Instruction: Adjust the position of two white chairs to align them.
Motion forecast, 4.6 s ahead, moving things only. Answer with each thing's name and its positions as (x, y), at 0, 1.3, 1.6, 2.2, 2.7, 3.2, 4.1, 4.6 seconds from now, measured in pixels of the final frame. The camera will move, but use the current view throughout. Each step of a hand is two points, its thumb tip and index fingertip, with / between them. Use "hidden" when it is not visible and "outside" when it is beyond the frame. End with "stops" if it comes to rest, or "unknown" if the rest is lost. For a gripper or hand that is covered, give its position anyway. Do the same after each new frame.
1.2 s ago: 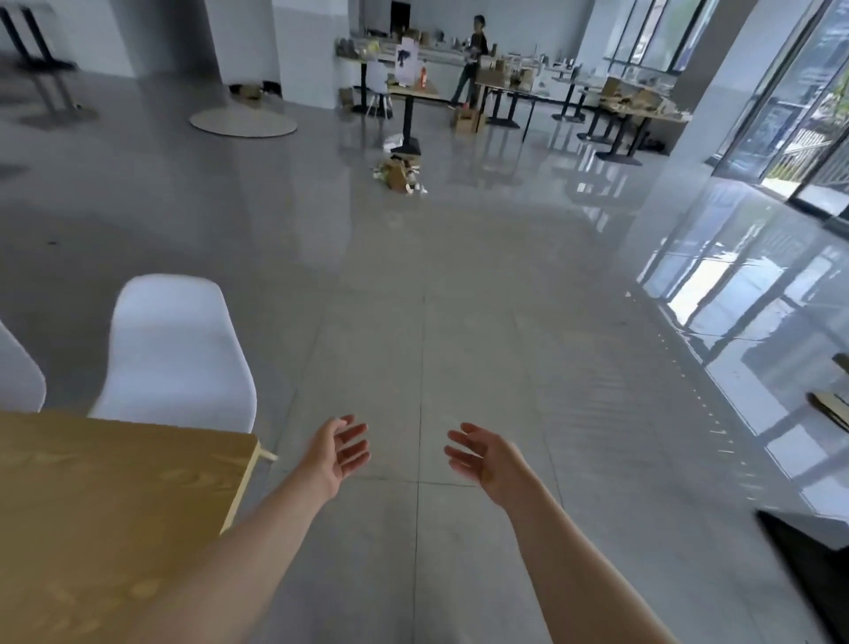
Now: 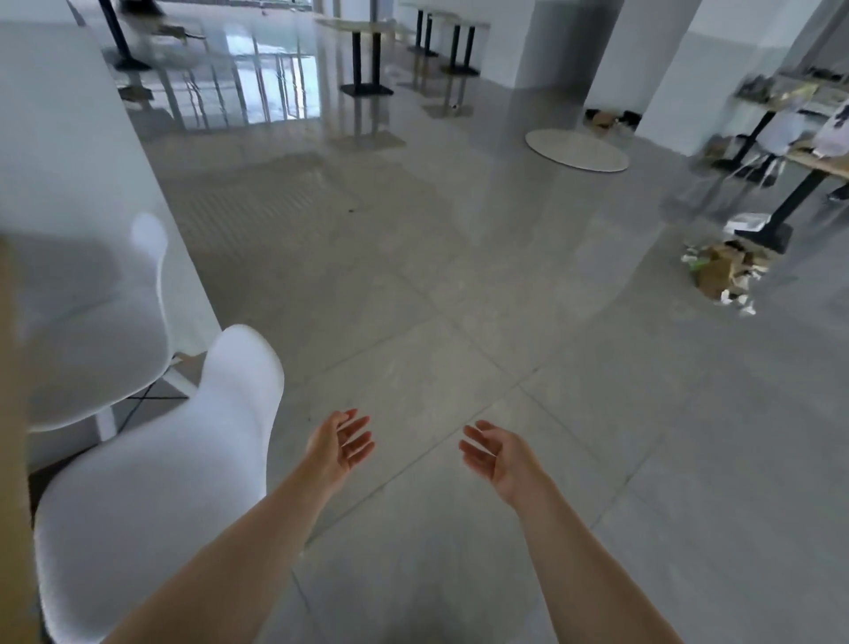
white plastic chair: (166, 485) (166, 485) (166, 485) (166, 485) (194, 459) (202, 465) (199, 456) (178, 468)
white plastic chair: (96, 343) (96, 343) (96, 343) (96, 343) (120, 321) (128, 326) (134, 343) (144, 342)
left hand: (349, 419)/(361, 415) (276, 298)/(277, 293) (270, 291)/(270, 288) (231, 303)/(228, 295) (229, 328)/(225, 327) (232, 339)/(230, 336) (218, 330)/(211, 330) (199, 335)/(198, 330)
right hand: (481, 439)/(475, 427) (315, 224)/(308, 223) (275, 209)/(269, 208) (187, 227)/(185, 231) (157, 234)/(159, 235) (163, 250)/(164, 249) (164, 261)/(164, 264) (181, 262)/(177, 272)

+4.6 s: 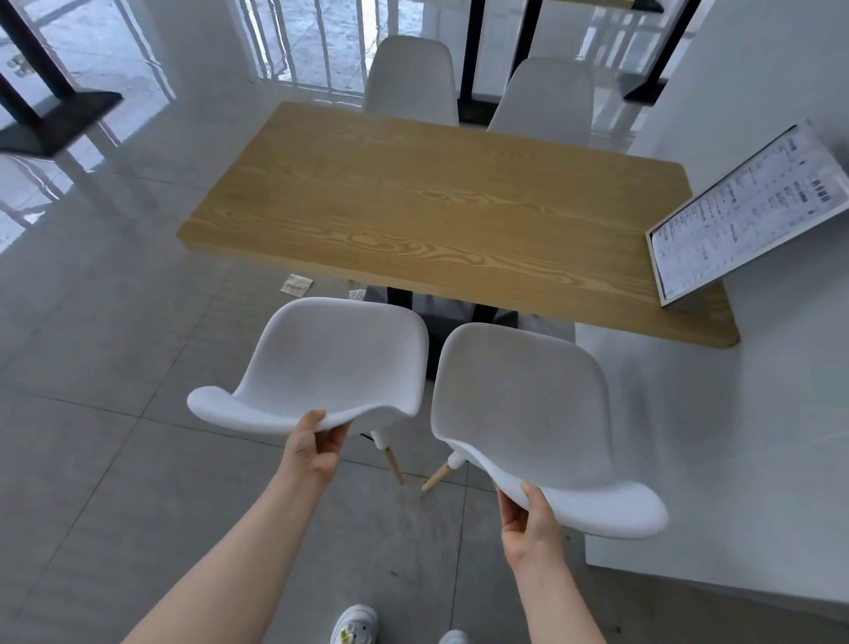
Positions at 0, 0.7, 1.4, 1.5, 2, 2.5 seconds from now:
white plastic chair: (329, 372) (326, 386) stops
left hand: (330, 411)/(325, 408) (321, 437)/(318, 430) (319, 446)/(316, 437) (321, 448)/(318, 441) (321, 443)/(320, 444) (314, 451)/(331, 455)
right hand: (522, 480)/(525, 473) (522, 466)/(525, 463) (519, 468)/(524, 465) (513, 477)/(517, 469) (522, 487)/(520, 489) (521, 493)/(509, 494)

